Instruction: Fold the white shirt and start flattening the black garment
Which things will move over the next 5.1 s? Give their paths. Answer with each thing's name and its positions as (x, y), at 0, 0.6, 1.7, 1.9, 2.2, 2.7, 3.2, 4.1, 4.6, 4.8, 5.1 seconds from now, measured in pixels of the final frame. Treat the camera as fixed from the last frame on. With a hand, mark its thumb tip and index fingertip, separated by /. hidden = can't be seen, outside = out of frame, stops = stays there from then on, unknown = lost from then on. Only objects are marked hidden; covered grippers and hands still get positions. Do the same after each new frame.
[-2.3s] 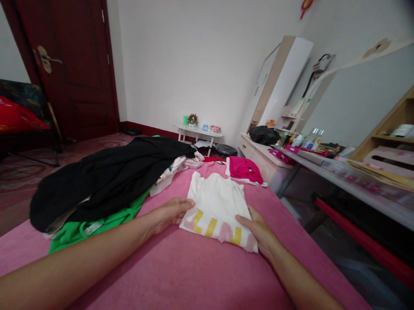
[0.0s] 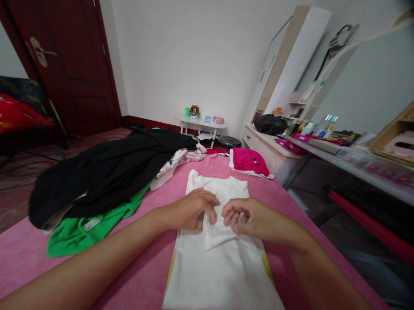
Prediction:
white shirt with yellow and pink letters: (219, 241) (217, 243) (221, 259) (223, 257) (228, 206) (222, 215) (221, 225) (219, 219) (221, 220) (221, 218) (221, 213)
left hand: (205, 226)/(215, 224) (209, 209)/(216, 207) (182, 302)/(202, 274) (184, 297)/(200, 273) (202, 168)/(195, 159) (208, 208)/(206, 193) (210, 211)/(208, 197) (194, 190)/(190, 180) (200, 200)/(196, 183) (200, 209)/(198, 186) (217, 204)/(216, 187)
right hand: (238, 235)/(222, 223) (229, 238)/(225, 224) (266, 267)/(254, 279) (266, 272)/(256, 277) (257, 180)/(258, 179) (239, 200)/(239, 191) (235, 202)/(232, 191) (242, 197)/(243, 191) (238, 203)/(246, 194) (239, 207)/(245, 194) (223, 216)/(226, 198)

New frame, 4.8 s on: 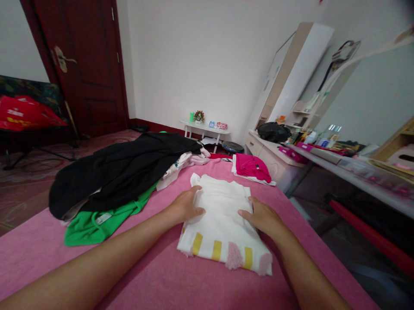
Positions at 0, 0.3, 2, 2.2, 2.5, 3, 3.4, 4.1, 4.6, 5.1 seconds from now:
white shirt with yellow and pink letters: (223, 221) (224, 215) (219, 189) (227, 214) (227, 217) (219, 202) (221, 196) (230, 199) (251, 129) (250, 143)
left hand: (203, 210)/(202, 189) (220, 206)/(219, 191) (276, 247)/(280, 223) (220, 234)/(224, 222) (200, 223)/(200, 213) (212, 222)/(221, 224) (218, 214)/(223, 216) (193, 182)/(195, 178) stops
right hand: (241, 211)/(247, 199) (226, 218)/(228, 201) (244, 177)/(241, 180) (264, 202)/(263, 205) (245, 208)/(247, 203) unknown

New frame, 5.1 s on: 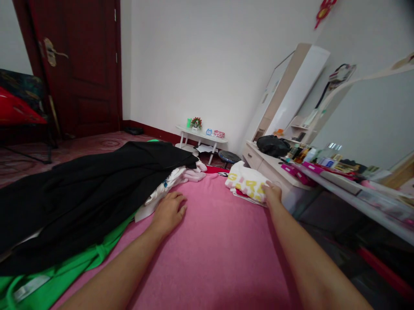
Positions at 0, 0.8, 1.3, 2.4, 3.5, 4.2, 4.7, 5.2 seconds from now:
white shirt with yellow and pink letters: (255, 159) (250, 182) (262, 189) hidden hidden hidden hidden hidden
black garment: (91, 196) (91, 196) (91, 196) (91, 196) (116, 179) (180, 240) (184, 236) (188, 275)
left hand: (185, 206)/(187, 201) (185, 206)/(187, 201) (185, 206)/(188, 202) (188, 241)/(183, 220) (39, 177)/(22, 174) outside (165, 233)/(170, 218) (149, 220)/(159, 203)

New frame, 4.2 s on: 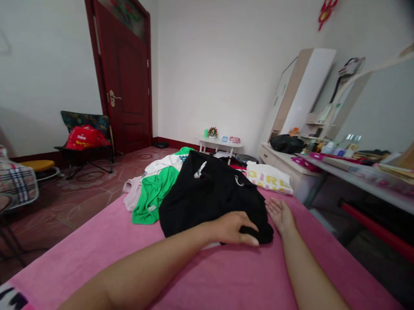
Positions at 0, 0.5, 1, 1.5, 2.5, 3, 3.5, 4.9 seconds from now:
black garment: (213, 196) (214, 201) (219, 220) (222, 219) (228, 235) (278, 224) (281, 180) (242, 173)
left hand: (259, 243)/(260, 232) (203, 196)/(205, 190) (195, 186)/(199, 178) (187, 185)/(183, 171) (232, 187)/(243, 187) (313, 271)/(280, 250) (206, 161)/(208, 155) (197, 138)/(197, 124)
right hand: (280, 199)/(269, 197) (230, 228)/(224, 216) (235, 198)/(234, 192) (253, 207)/(250, 200) (229, 194)/(231, 192) (306, 183)/(312, 183) (337, 170)/(352, 170) (290, 154)/(313, 142)

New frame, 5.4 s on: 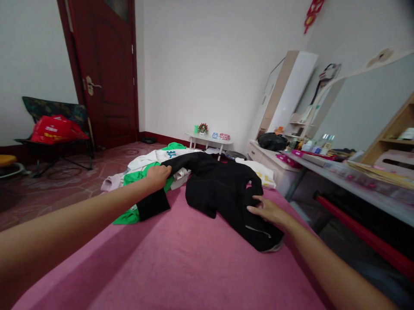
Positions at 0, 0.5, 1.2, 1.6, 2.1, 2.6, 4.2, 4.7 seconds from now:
black garment: (222, 189) (220, 186) (224, 187) (226, 187) (225, 189) (224, 204) (226, 205) (224, 210)
left hand: (164, 178)/(169, 172) (170, 139)/(163, 125) (195, 206)/(211, 197) (208, 196)/(210, 192) (194, 194)/(195, 197) (169, 232)/(173, 243) (210, 182)/(205, 176) (210, 183)/(205, 176)
right hand: (247, 206)/(251, 197) (254, 184)/(256, 178) (275, 253)/(244, 227) (259, 228)/(245, 220) (273, 227)/(261, 219) (308, 258)/(291, 257) unknown

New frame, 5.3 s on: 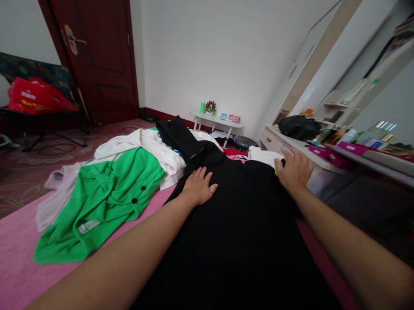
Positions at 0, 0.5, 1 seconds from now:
black garment: (236, 224) (229, 221) (219, 223)
right hand: (276, 163)/(280, 157) (244, 170)/(245, 161) (221, 177)/(226, 171)

